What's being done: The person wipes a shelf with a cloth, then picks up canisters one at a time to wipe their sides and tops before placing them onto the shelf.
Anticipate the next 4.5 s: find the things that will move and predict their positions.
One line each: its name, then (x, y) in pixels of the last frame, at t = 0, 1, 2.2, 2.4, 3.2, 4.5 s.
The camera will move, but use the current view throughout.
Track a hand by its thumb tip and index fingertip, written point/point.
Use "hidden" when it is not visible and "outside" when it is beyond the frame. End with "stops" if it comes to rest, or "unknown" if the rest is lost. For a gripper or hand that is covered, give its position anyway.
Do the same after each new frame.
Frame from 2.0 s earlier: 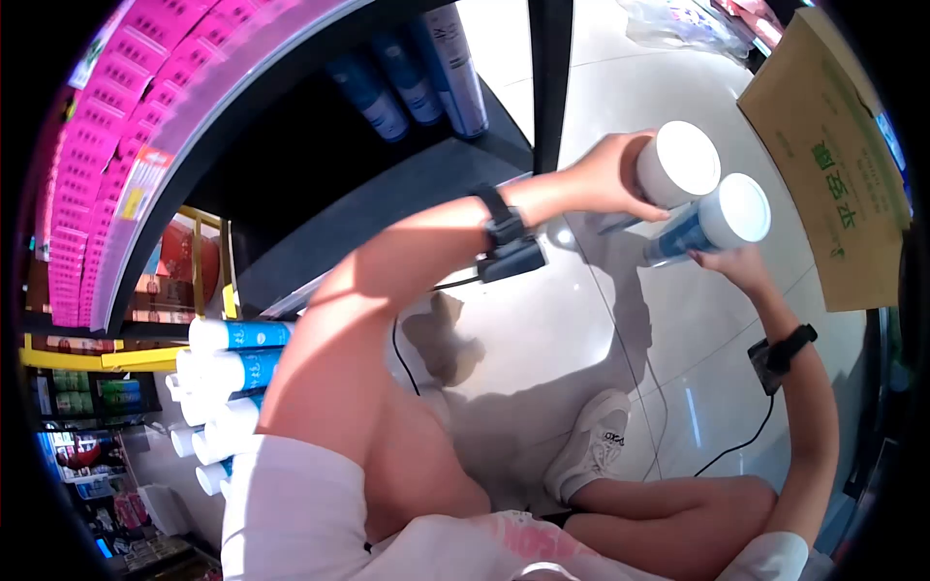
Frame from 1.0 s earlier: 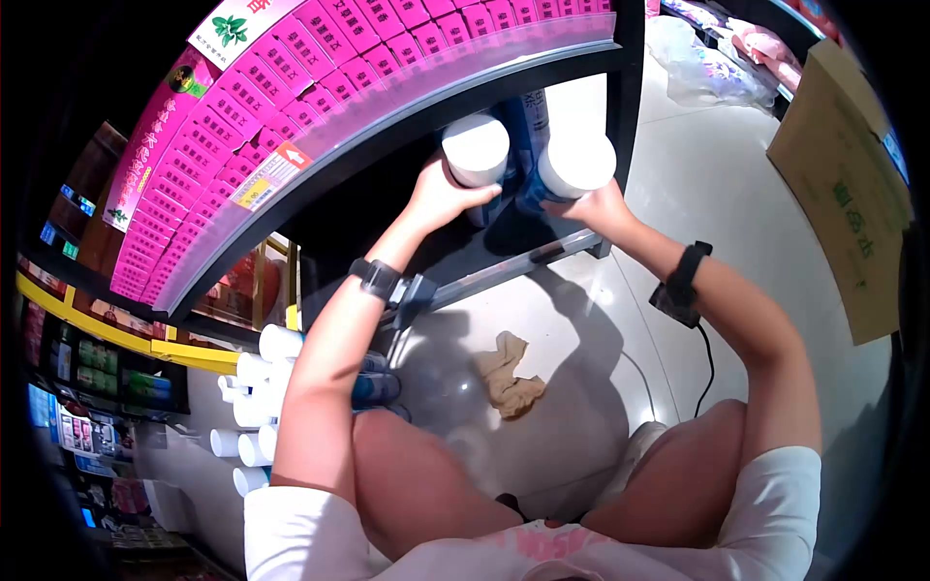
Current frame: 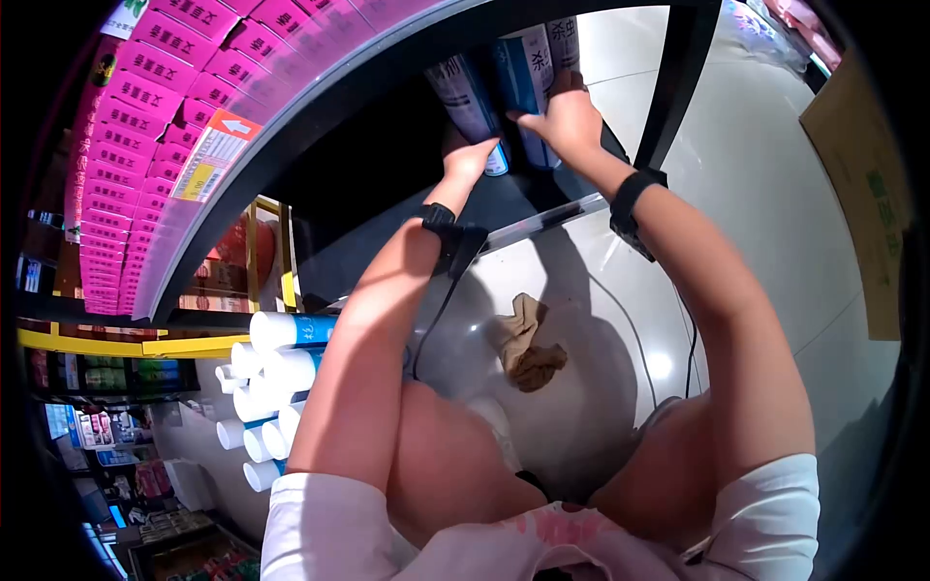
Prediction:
blue spray canister with white cap: (530, 90) (509, 102) stops
blue spray canister with white cap: hidden hidden (325, 493) (329, 483) (391, 454) (432, 145)
blue spray canister with white cap: hidden hidden (308, 440) (317, 445) (374, 402) (581, 110)
left hand: (499, 131)/(469, 110) (508, 139)/(483, 134) (329, 484)/(288, 480) (337, 473)/(292, 476) (395, 443)/(362, 437) (443, 183)/(401, 149)
right hand: (513, 109)/(558, 75) (521, 142)/(532, 138) (316, 456)/(286, 438) (325, 453)/(293, 430) (396, 429)/(354, 402) (570, 154)/(571, 114)

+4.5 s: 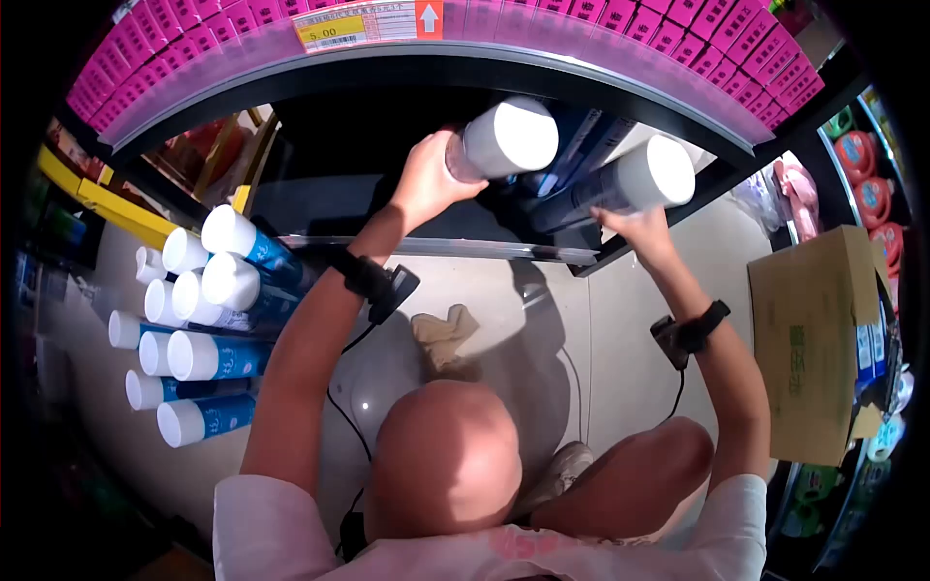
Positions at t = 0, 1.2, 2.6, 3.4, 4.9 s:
blue spray canister with white cap: (494, 145) (536, 128) (508, 147) (507, 143) (511, 136)
blue spray canister with white cap: (618, 186) (584, 162) (571, 164) (559, 164) (555, 162)
left hand: (485, 180)/(465, 132) (556, 165)/(515, 116) (535, 173)/(523, 123) (543, 185)/(524, 139) (529, 184)/(513, 150)
right hand: (595, 212)/(605, 184) (582, 175)/(604, 157) (599, 170)/(614, 142) (591, 161)/(608, 139) (577, 174)/(596, 154)

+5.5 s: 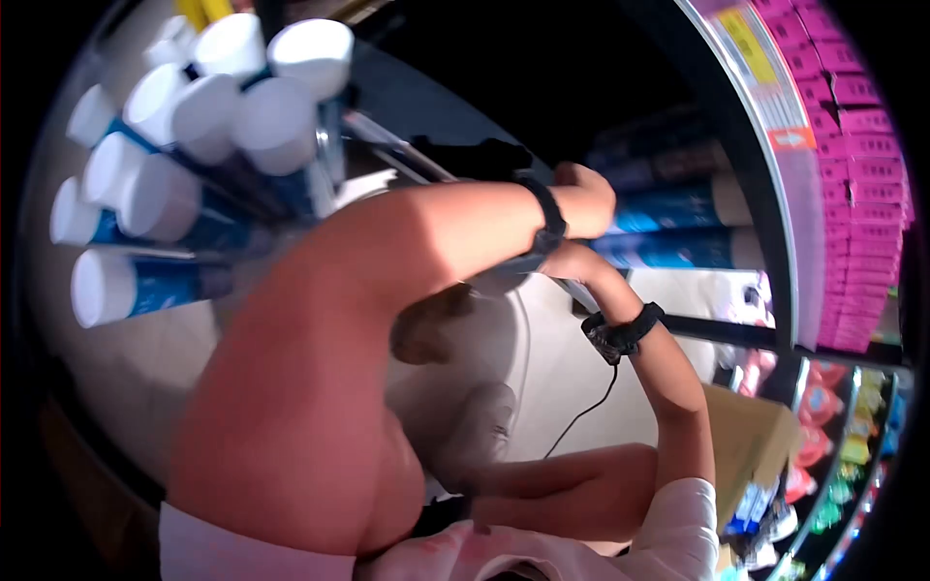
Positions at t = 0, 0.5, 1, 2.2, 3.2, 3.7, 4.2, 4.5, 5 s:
blue spray canister with white cap: (283, 145) (283, 145) (295, 150) (521, 79) (578, 30) (550, 60) (518, 78) (566, 46) (612, 51)
blue spray canister with white cap: (315, 84) (314, 64) (344, 102) (584, 136) (592, 78) (572, 94) (574, 92) (584, 83) (636, 79)
left hand: (571, 212)/(573, 198) (419, 181)/(412, 133) (335, 170)/(275, 141) (489, 108)/(505, 38) (579, 64)/(553, 14) (569, 77)/(560, 31) (541, 79)/(534, 35) (548, 83)/(537, 43) (570, 78)/(554, 45)
right hand: (507, 264)/(501, 233) (324, 136)/(348, 51) (331, 142)/(332, 78) (538, 143)/(567, 113) (590, 62)/(648, 50) (578, 83)/(619, 68) (570, 75)/(620, 63) (579, 71)/(627, 63) (609, 68)/(649, 80)

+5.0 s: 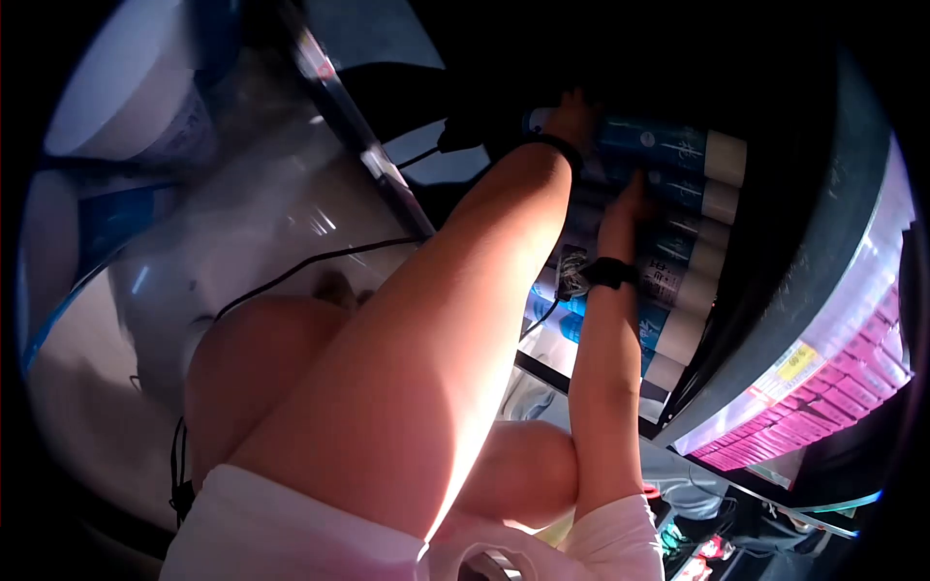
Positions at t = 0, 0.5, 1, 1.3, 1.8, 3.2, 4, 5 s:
blue spray canister with white cap: (647, 142) (654, 151) (658, 149) (659, 143) hidden (643, 198) stops
blue spray canister with white cap: (654, 186) (658, 191) (661, 192) (662, 194) hidden (628, 228) stops
blue spray canister with white cap: (145, 102) (145, 102) (145, 102) (145, 102) (145, 102) (246, 149) (605, 361) (578, 61)
blue spray canister with white cap: outside outside outside outside outside (323, 25) (647, 250) (618, 144)
left hand: (592, 146)/(599, 104) (599, 146)/(602, 113) (595, 141)/(606, 112) (586, 133)/(579, 103) (542, 122)/(537, 116) (282, 270)/(358, 165) (631, 481)/(759, 452) (580, 104)/(604, 30)
right hand: (633, 156)/(657, 181) (644, 161)/(659, 182) (639, 174)/(642, 180) (632, 173)/(633, 173) (536, 136)/(542, 124) (273, 101)/outside (611, 240)/(664, 201) (673, 142)/(700, 132)

